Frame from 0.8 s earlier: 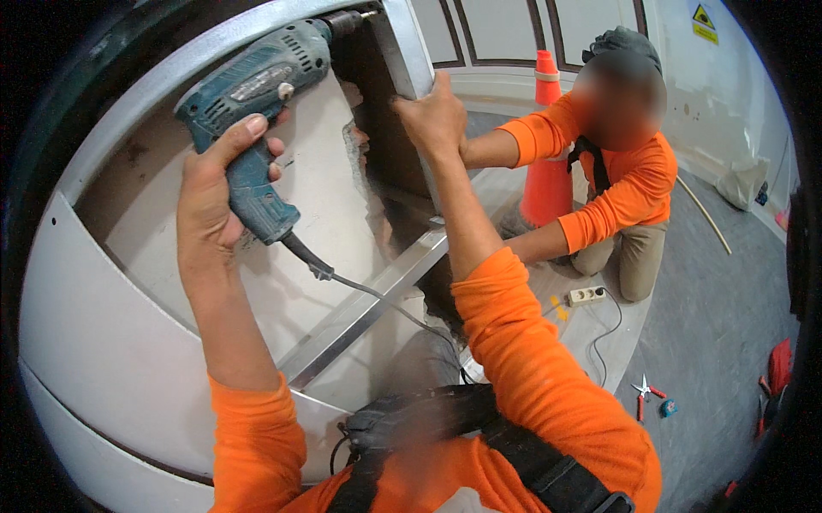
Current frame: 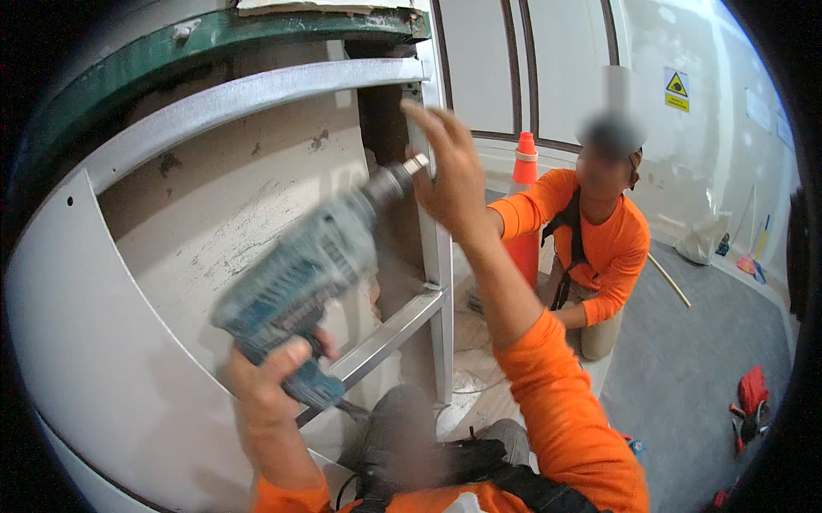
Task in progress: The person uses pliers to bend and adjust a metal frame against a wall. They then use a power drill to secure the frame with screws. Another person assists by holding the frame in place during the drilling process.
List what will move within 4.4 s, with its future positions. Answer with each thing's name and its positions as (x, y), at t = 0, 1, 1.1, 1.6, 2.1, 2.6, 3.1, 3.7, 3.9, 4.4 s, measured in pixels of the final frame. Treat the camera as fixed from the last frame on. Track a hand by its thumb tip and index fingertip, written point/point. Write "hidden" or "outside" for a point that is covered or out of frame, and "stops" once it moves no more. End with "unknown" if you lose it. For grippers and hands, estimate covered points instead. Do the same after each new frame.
teal corded power drill: (303, 276) (358, 345) (353, 355) (406, 394) (460, 368) (447, 394) (459, 410) hidden hidden hidden
black long-handled pincer pliers: hidden hidden (511, 464) (511, 464) (511, 464) (555, 490) (549, 412) (514, 315) (480, 313) (492, 302)
left hand: (302, 346)/(302, 302) (354, 388)/(351, 358) (348, 398)/(343, 366) (384, 427)/(385, 380) (448, 385)/(448, 361) (438, 387)/(437, 390) (460, 418)/(454, 412) (445, 412)/(445, 406) stops
right hand: (420, 149)/(412, 105) (316, 105)/(316, 84) (417, 163)/(418, 133) (471, 306)/(478, 297) (486, 406)/(460, 414) (543, 503)/(558, 510) (546, 430)/(555, 422) (445, 341)/(449, 336) (423, 345)/(429, 342) (445, 345)/(452, 335)

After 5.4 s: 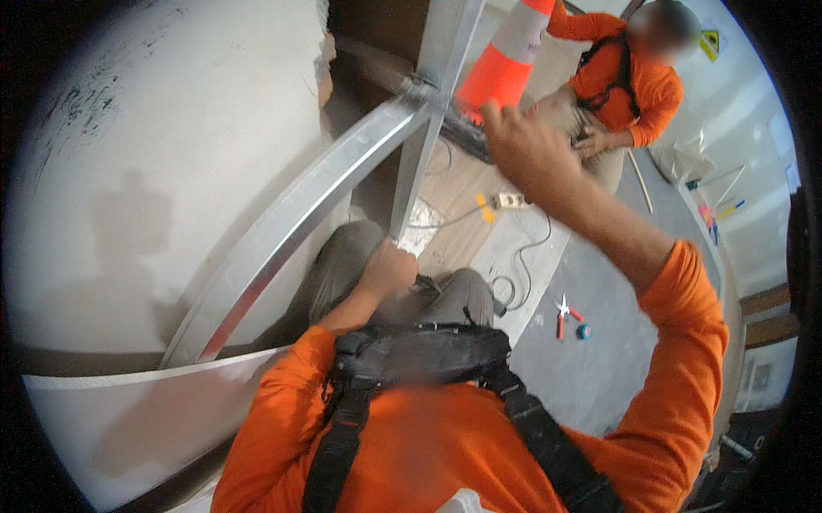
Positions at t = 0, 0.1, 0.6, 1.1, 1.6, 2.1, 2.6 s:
teal corded power drill: hidden hidden hidden (421, 286) (417, 281) (415, 277) (411, 271)
black long-handled pincer pliers: (446, 103) (410, 162) (445, 81) (445, 95) (462, 169) (466, 185) (523, 340)
left hand: (411, 267)/(404, 269) (412, 264)/(405, 267) (407, 271)/(402, 275) (410, 268)/(405, 270) (411, 266)/(401, 268) (405, 267)/(397, 269) (404, 257)/(408, 244)
right hand: (504, 138)/(500, 122) (466, 170)/(471, 154) (501, 113)/(509, 109) (508, 103)/(514, 92) (475, 154)/(479, 147) (452, 176)/(458, 172) (503, 358)/(509, 360)

